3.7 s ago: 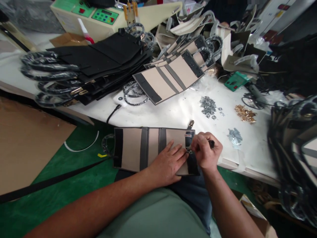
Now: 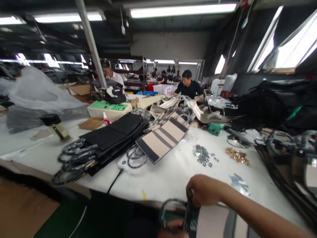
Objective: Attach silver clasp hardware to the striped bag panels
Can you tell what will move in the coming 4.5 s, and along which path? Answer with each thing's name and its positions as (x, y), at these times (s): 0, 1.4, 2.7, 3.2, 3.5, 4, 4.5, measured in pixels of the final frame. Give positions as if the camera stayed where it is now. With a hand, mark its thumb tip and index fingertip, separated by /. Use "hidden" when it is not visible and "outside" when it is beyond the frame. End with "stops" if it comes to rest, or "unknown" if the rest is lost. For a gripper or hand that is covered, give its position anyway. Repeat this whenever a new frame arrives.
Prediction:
black bag panel with striped beige lining and handles: (233, 226) (235, 227) (230, 226) outside outside hidden (228, 224)
tape-wrapped hand tool: hidden (209, 199) (197, 199) (231, 219) outside hidden outside
left hand: (182, 200)/(183, 200) (195, 209)/(196, 216) (194, 213)/(196, 216) (197, 215)/(198, 218) (214, 222)/(206, 227) unknown
right hand: (197, 200)/(192, 200) (212, 187)/(215, 202) (195, 189)/(201, 204) (213, 206)/(219, 228) outside unknown

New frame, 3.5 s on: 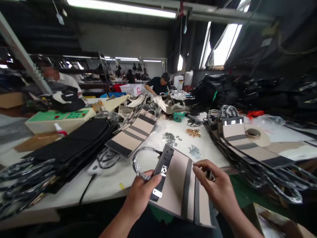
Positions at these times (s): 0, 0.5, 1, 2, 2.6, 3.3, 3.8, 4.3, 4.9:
black bag panel with striped beige lining and handles: (191, 188) (178, 163) (158, 165) (137, 185) (139, 194) (137, 172) (163, 158) (174, 173) (182, 197)
tape-wrapped hand tool: (209, 175) (208, 176) (180, 181) (190, 175) (178, 146) (183, 139) (177, 144) (187, 137) (188, 177)
left hand: (163, 174)/(162, 182) (139, 168)/(155, 153) (132, 170)/(144, 172) (103, 169)/(118, 163) (111, 139)/(121, 152) (93, 113)/(119, 120) (95, 115)/(120, 119) (120, 141)/(117, 139) (149, 202)/(158, 189)
right hand: (194, 169)/(195, 173) (221, 155)/(200, 140) (182, 158)/(178, 158) (170, 187)/(174, 164) (155, 148)/(157, 136) (166, 141)/(168, 129) (165, 141)/(166, 130) (172, 144)/(172, 143) (182, 194)/(182, 191)

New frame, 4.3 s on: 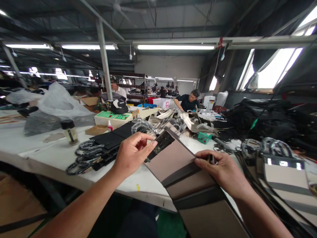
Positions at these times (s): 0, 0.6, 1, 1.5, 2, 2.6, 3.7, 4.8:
black bag panel with striped beige lining and handles: (193, 188) (197, 223) (193, 220) (191, 210) (193, 206) (190, 199) (191, 204) (195, 209)
tape-wrapped hand tool: (212, 159) (207, 207) (200, 188) (196, 177) stops
left hand: (155, 143)/(152, 141) (163, 210)/(172, 202) (169, 190)/(168, 189) (170, 183)/(171, 185) (170, 177)/(173, 170) (167, 178)/(171, 172) (166, 179)/(169, 176) (165, 189)/(169, 181)
right hand: (195, 160)/(195, 160) (197, 219)/(197, 217) (190, 189)/(192, 192) (174, 176)/(174, 173) (177, 174)/(175, 174) (176, 169)/(171, 166) (175, 183)/(172, 177) (173, 191)/(170, 182)

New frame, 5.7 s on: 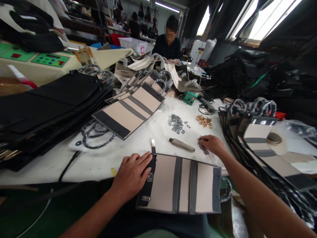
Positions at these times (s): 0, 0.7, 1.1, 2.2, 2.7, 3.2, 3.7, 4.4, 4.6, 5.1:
black bag panel with striped beige lining and handles: (184, 185) (181, 193) (180, 194) (181, 191) (183, 188) (184, 186) (185, 184) (182, 187) (182, 190) (179, 187)
tape-wrapped hand tool: (182, 145) (182, 145) (182, 145) (182, 145) (182, 145) (182, 145) (182, 145) (181, 141) (167, 151) (164, 156)
small silver backing plate: (200, 140) (153, 159) (154, 160) (155, 160) (156, 158) (156, 158) (156, 160) stops
left hand: (149, 167)/(154, 157) (150, 169)/(153, 158) (151, 167)/(153, 157) (152, 161)/(153, 157) stops
right hand: (200, 141)/(199, 141) (154, 158)/(155, 160) (156, 161)/(160, 168) (158, 159)/(157, 163) (158, 162)/(155, 162) (159, 162)/(155, 163) (159, 162)/(155, 164) (183, 139)/(180, 130) (174, 147)/(171, 143) (162, 146)/(165, 155)

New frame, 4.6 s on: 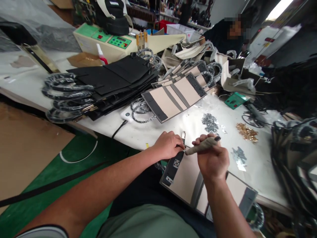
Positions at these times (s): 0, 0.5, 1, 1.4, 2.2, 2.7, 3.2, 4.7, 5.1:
tape-wrapped hand tool: (202, 145) (200, 148) (198, 147) (201, 146) (184, 142) (195, 144) (194, 143) (195, 147) (200, 145)
left hand: (181, 148)/(184, 150) (182, 148)/(184, 149) (179, 146)/(182, 141) (181, 147)/(180, 144) unknown
right hand: (215, 144)/(212, 139) (203, 138)/(203, 148) (198, 137)/(198, 147) (203, 135)/(200, 146) (175, 134)/(179, 144) (196, 133)/(196, 140) (195, 131)/(195, 144) (196, 138)/(197, 149) (194, 136)/(195, 146)

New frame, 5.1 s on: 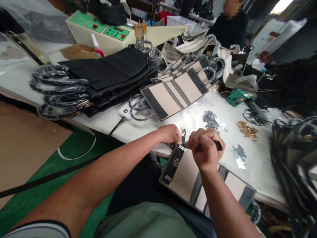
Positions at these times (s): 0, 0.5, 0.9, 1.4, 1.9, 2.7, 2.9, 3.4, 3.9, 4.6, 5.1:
black bag panel with striped beige lining and handles: (206, 182) (208, 188) (211, 193) (243, 227) outside outside outside outside (251, 200) (206, 160) (199, 166)
tape-wrapped hand tool: (201, 145) (194, 140) (221, 131) stops
small silver backing plate: (182, 148) (183, 149) (184, 150) (209, 165) hidden hidden hidden hidden hidden hidden hidden
right hand: (194, 136)/(195, 146) (185, 132)/(188, 141) (187, 169)/(191, 153) (214, 235)/(220, 214) unknown

